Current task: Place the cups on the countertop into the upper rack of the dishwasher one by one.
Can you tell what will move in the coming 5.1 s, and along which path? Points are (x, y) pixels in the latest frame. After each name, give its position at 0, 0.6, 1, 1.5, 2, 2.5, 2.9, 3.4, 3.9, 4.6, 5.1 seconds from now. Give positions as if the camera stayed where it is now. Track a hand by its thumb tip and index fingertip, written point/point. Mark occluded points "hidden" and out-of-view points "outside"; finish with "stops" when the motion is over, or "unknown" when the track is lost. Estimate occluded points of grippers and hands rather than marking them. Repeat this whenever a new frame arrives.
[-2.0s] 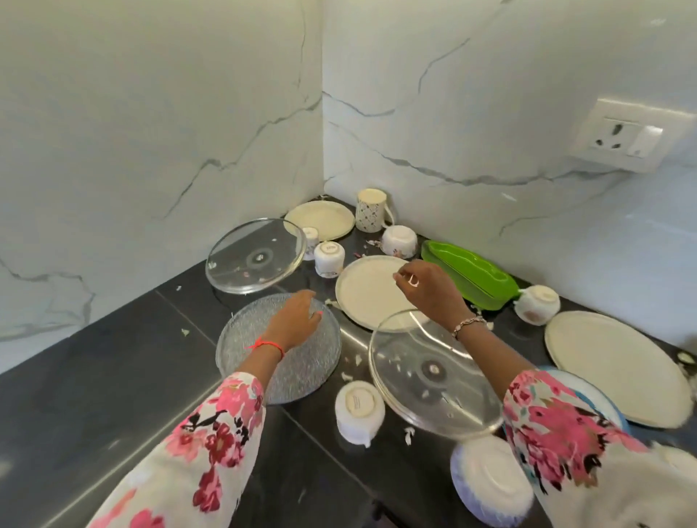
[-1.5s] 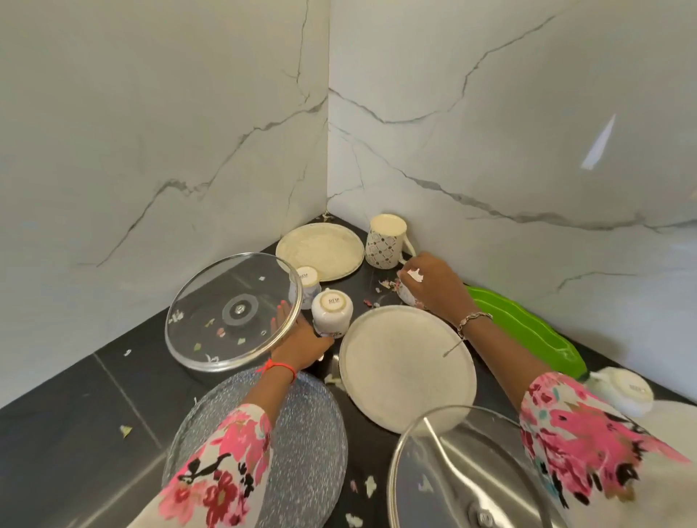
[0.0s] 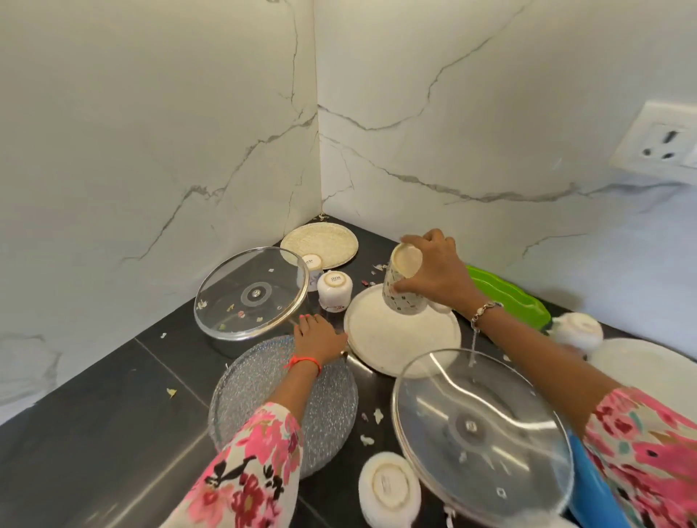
cream mug with dotted lattice pattern: (405, 280) outside outside hidden hidden hidden hidden outside outside hidden hidden
left hand: (346, 328)/(313, 315) outside outside unknown
right hand: (390, 286)/(401, 236) outside/(553, 505) unknown

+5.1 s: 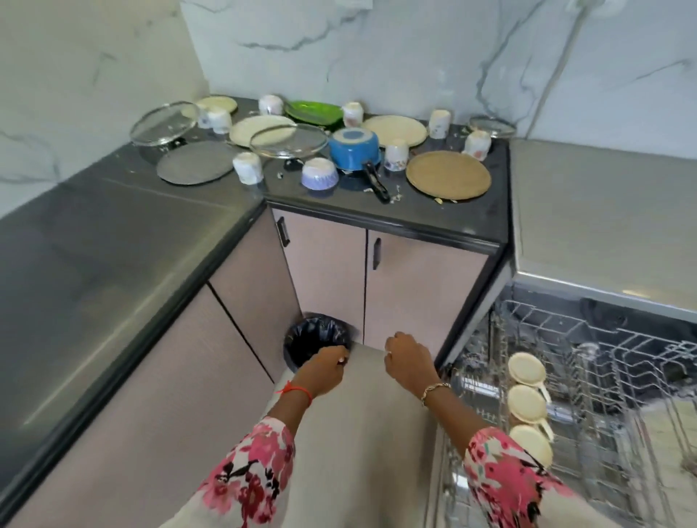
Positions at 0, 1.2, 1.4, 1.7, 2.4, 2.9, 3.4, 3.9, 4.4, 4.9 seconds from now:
small white teacup: (248, 168) (245, 167) (246, 171) (241, 175) (299, 254) (399, 433) outside outside (578, 519) (569, 521)
left hand: (332, 366)/(344, 358) (242, 193)/(229, 187) (242, 193)/(229, 185) (242, 192)/(229, 185) (271, 290)/(266, 266) (357, 464)/(346, 429) outside/(504, 515) (533, 518)/(501, 474) (502, 495)/(493, 462) (505, 499)/(494, 462)
right hand: (393, 351)/(391, 348) (245, 172)/(239, 150) (246, 174)/(237, 157) (240, 179)/(231, 158) (300, 265)/(295, 239) (400, 458)/(398, 409) outside outside/(634, 501) outside/(579, 490) outside/(570, 490)

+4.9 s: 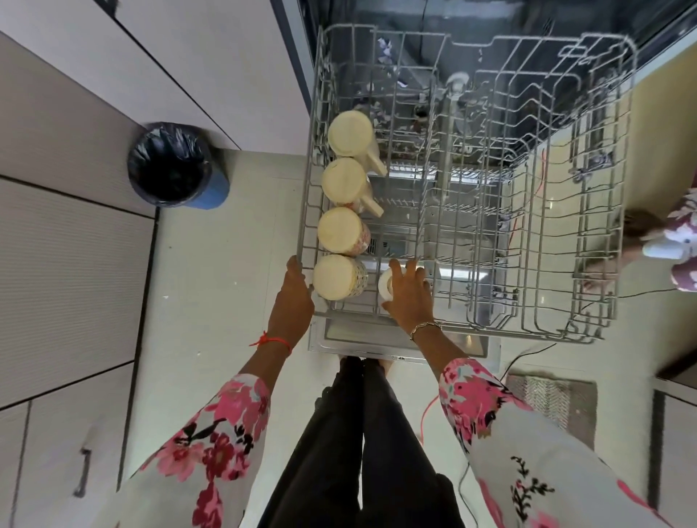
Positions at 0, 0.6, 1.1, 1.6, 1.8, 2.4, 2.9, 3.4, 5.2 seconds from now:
white teacup with dark floral print: outside outside outside outside outside outside outside outside (339, 282)
left hand: (301, 289)/(296, 255) (297, 291)/(291, 255) (272, 278)/(261, 250) (63, 187)/(60, 164) outside outside outside outside (270, 291)/(264, 245)
right hand: (384, 302)/(394, 259) (390, 310)/(401, 259) (358, 273)/(366, 242) (168, 157)/(189, 162) (81, 84)/(111, 95) outside outside outside (324, 303)/(337, 257)

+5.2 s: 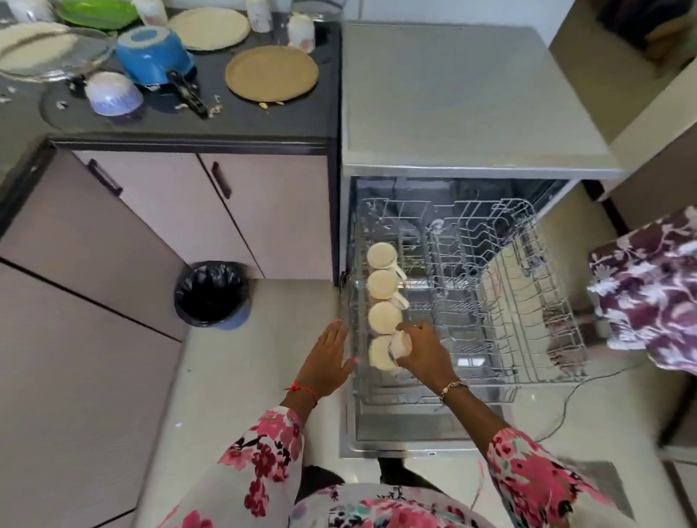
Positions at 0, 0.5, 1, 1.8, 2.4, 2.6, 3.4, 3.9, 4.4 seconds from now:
white teacup with dark floral print: (401, 346) (434, 322) (421, 328) (420, 329) (422, 328) (422, 329) (423, 328) (423, 327) (428, 325)
right hand: (397, 359)/(399, 327) (436, 334)/(432, 306) (422, 339)/(418, 315) (419, 338)/(419, 316) (424, 338)/(423, 314) (422, 340)/(427, 318) (422, 338)/(431, 320) (421, 337)/(431, 316) (420, 312)/(430, 298)

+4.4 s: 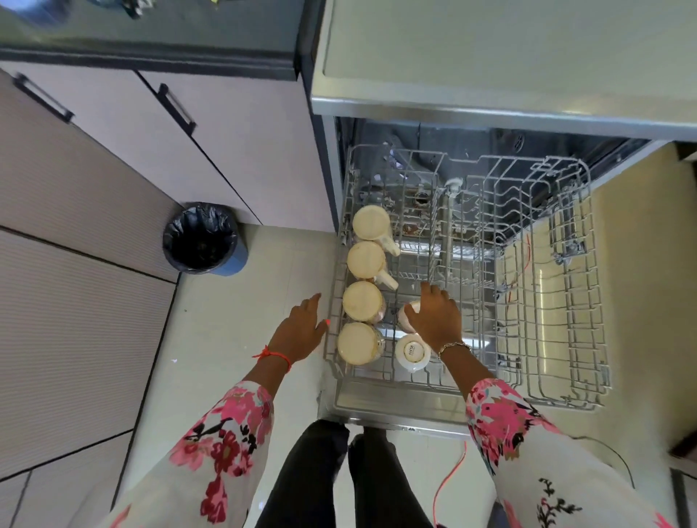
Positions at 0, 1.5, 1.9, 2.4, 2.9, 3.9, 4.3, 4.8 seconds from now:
white teacup with red floral print: hidden outside outside outside outside (356, 325) (451, 313) (424, 279)
left hand: (326, 319)/(317, 291) outside outside outside (154, 5)/outside (305, 331)/(300, 296) (357, 334)/(355, 301) (342, 282)/(331, 257)
right hand: (408, 302)/(425, 286) outside outside outside outside (340, 341)/(363, 297) (440, 329)/(453, 289) (423, 297)/(426, 266)

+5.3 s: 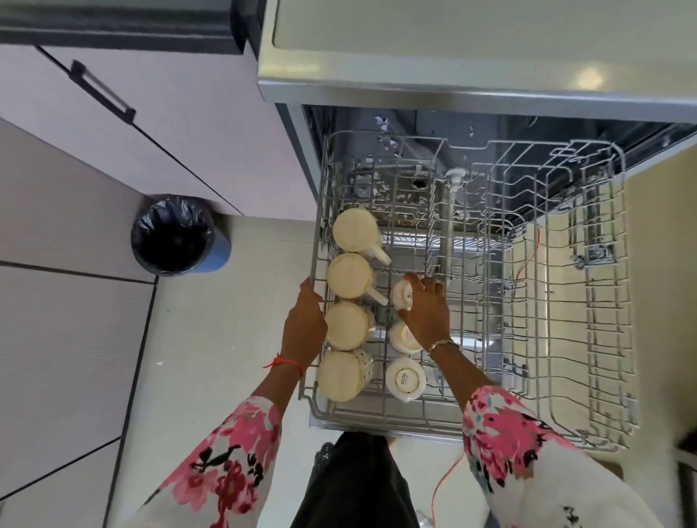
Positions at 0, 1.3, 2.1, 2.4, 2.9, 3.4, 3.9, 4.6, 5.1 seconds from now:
left hand: (312, 312)/(310, 286) (252, 347)/(250, 315) outside outside outside outside outside outside outside
right hand: (399, 312)/(407, 277) (349, 327)/(357, 304) (13, 39)/(43, 20) outside outside outside outside outside outside

